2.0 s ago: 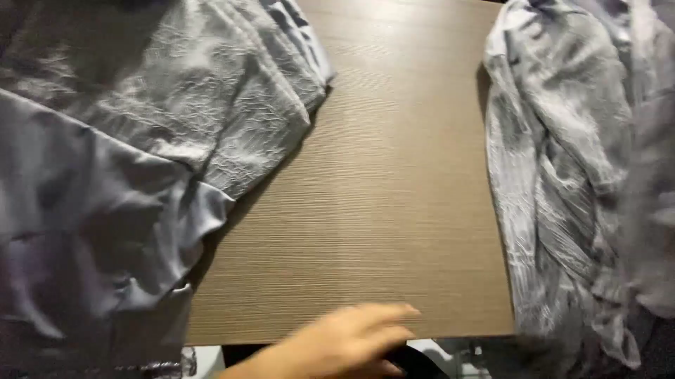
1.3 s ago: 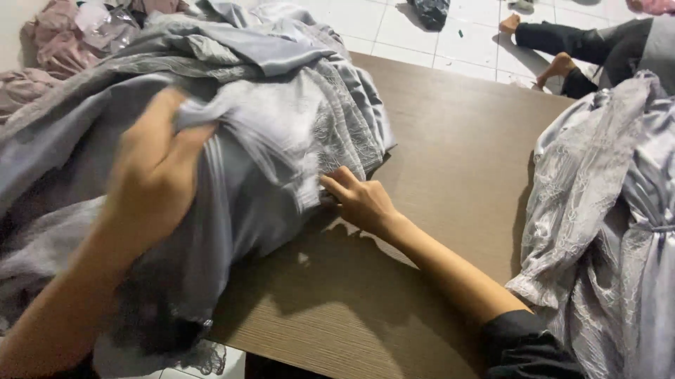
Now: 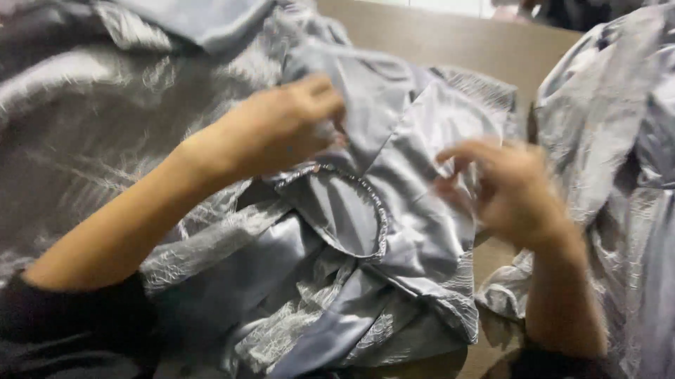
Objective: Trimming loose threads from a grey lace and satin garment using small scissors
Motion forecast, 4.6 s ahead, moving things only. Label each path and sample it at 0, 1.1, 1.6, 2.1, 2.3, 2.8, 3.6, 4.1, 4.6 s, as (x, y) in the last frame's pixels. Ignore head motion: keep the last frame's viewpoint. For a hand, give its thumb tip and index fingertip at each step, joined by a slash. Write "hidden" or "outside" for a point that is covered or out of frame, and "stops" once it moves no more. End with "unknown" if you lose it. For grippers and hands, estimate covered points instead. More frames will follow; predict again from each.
grey lace and satin dress: (337, 200) (340, 188) (346, 195) (368, 191) (376, 192) (373, 190) (385, 173) (369, 175) (371, 174)
small thread scissors: hidden (408, 264) (420, 223) (479, 202) (471, 174) (442, 177) (429, 197) (384, 198) (383, 198)
left hand: (337, 144)/(331, 126) (317, 164)/(302, 178) (302, 142)/(300, 153) (374, 170)/(385, 165) (376, 174)/(378, 171) (366, 163)/(369, 186) (372, 170)/(379, 183) (367, 179)/(377, 187) (373, 177)/(381, 189)
right hand: (446, 184)/(441, 163) (372, 264)/(373, 243) (403, 225)/(402, 204) (446, 209)/(436, 208) (441, 185)/(433, 187) (413, 174)/(413, 166) (397, 192)/(410, 171) (378, 206)/(386, 193) (382, 200)/(384, 196)

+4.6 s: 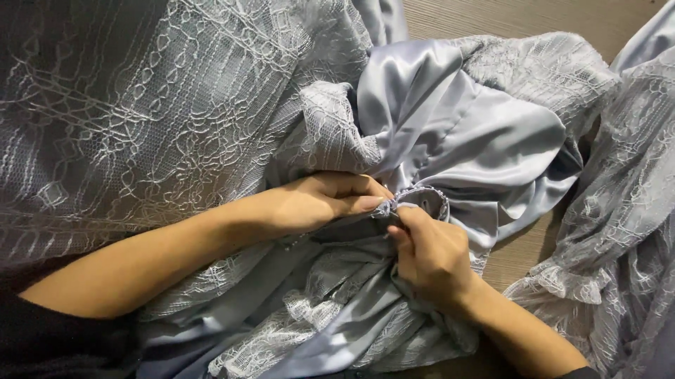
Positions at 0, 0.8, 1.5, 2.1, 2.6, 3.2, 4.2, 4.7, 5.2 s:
grey lace and satin dress: (380, 189) (380, 191) (381, 197) (377, 197) (379, 201) (382, 216) (382, 204) (376, 206) (375, 197)
small thread scissors: (392, 221) (398, 218) (397, 216) (399, 216) (422, 246) (443, 298) (444, 298) (413, 271) (436, 269)
left hand: (383, 201)/(392, 209) (378, 195)/(384, 200) (381, 200)/(385, 205) (383, 200)/(386, 202) (380, 200)/(387, 194) (309, 187)/(278, 181) (353, 152)/(368, 163) (353, 162)/(360, 163) (388, 263)/(384, 252)
right hand: (391, 225)/(394, 215) (391, 220)/(401, 210) (394, 221)/(398, 211) (394, 220)/(399, 209) (399, 252)/(404, 217) (435, 294)/(417, 300) (418, 269)/(421, 258) (368, 258)/(373, 247) (395, 256)/(388, 250)

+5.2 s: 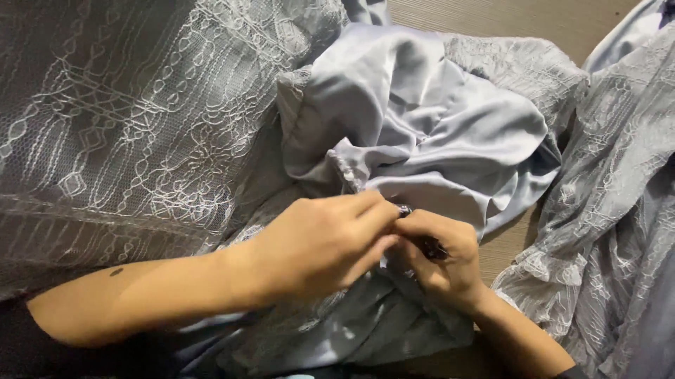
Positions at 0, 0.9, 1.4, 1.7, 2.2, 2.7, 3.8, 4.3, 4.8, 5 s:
grey lace and satin dress: (374, 184) (389, 192) (387, 196) (387, 198) (386, 201) (387, 196) (389, 197) (386, 221) (335, 185) (337, 199)
small thread scissors: (432, 248) (425, 227) (410, 223) (406, 221) (401, 212) (404, 220) (401, 212) (485, 254) (375, 299) (396, 315)
left hand: (389, 242)/(385, 231) (383, 213)/(380, 208) (384, 226)/(394, 200) (380, 218)/(397, 195) (382, 220)/(397, 187) (383, 219)/(394, 186) (382, 219)/(391, 186) (357, 139)/(360, 107) unknown
right hand: (395, 238)/(387, 234) (401, 237)/(422, 216) (406, 240)/(415, 216) (399, 235)/(406, 221) (400, 224)/(404, 214) (400, 232)/(406, 222) (408, 220)/(407, 216) (437, 281)/(461, 236) (389, 305)/(389, 291) (387, 342)/(384, 321)

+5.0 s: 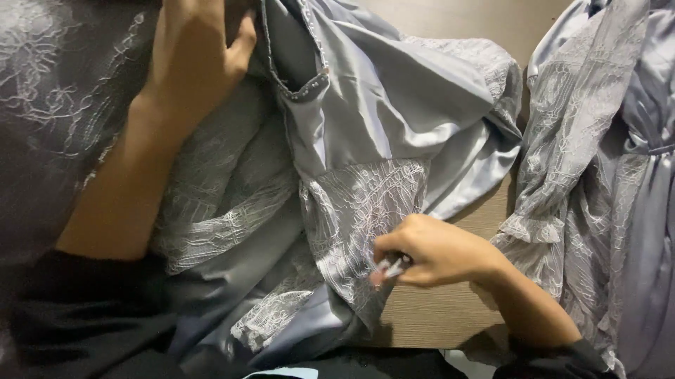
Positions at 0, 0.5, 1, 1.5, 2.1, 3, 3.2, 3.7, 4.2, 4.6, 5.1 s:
grey lace and satin dress: (332, 168) (321, 198) (347, 173) (357, 191) (357, 179) (368, 162) (367, 162) (375, 157) (375, 151) stops
small thread scissors: (392, 265) (482, 178) (481, 148) (480, 130) (454, 210) (411, 206) (438, 191) (490, 162) (456, 193) (437, 211) (415, 210)
right hand: (385, 287)/(383, 274) (443, 200)/(441, 216) (505, 116)/(513, 106) (476, 125)/(474, 110) (422, 203)/(432, 172) (385, 203)/(390, 201) (407, 193)/(407, 191) (471, 162)/(459, 168) (430, 191)/(425, 194) (404, 209)/(407, 206) (395, 207)/(399, 194)

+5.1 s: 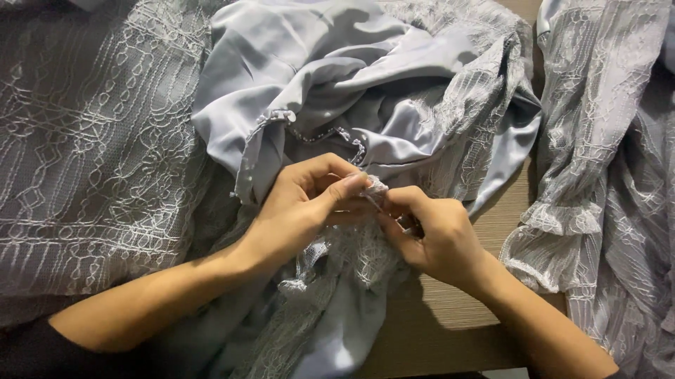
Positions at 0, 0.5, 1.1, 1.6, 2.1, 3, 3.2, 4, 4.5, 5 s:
grey lace and satin dress: (348, 158) (348, 163) (346, 170) (346, 171) (347, 171) (345, 173) (344, 174) (348, 168) stops
small thread scissors: (406, 221) (392, 225) (388, 226) (381, 226) (379, 227) (372, 227) (380, 232) (426, 212) (433, 203) (446, 202)
left hand: (364, 181)/(368, 187) (363, 195)/(355, 201) (360, 211)/(355, 212) (365, 213)/(356, 210) (367, 214)/(358, 213) (371, 219)/(364, 218) (368, 202)/(359, 205) (398, 312)/(390, 306) (374, 214)/(372, 198) (380, 220)/(384, 193)
right hand: (383, 219)/(385, 204) (384, 245)/(382, 215) (386, 242)/(377, 223) (381, 241)/(374, 227) (376, 243)/(381, 232) (374, 228)/(372, 235) (378, 241)/(378, 236) (383, 220)/(388, 210) (399, 205)/(394, 195) (410, 191)/(398, 186)

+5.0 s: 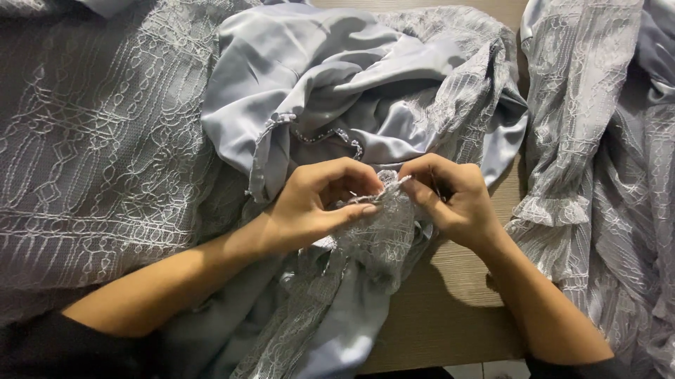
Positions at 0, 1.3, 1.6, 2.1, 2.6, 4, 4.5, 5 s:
grey lace and satin dress: (348, 158) (353, 156) (352, 159) (350, 161) (351, 162) (349, 179) (387, 168) (402, 179)
small thread scissors: (440, 193) (430, 203) (435, 198) (423, 212) (399, 208) hidden hidden hidden
left hand: (378, 210)/(381, 184) (370, 197)/(368, 181) (383, 221)/(379, 186) (373, 200)/(378, 195) (374, 204)/(376, 198) (227, 105)/(247, 87) (358, 179)/(333, 135) (359, 221)/(348, 204)
right hand: (406, 184)/(395, 179) (386, 195)/(394, 186) (386, 195)/(395, 192) (385, 221)/(390, 199) (385, 219)/(386, 204) (513, 160)/(554, 130) (607, 105)/(604, 104) outside

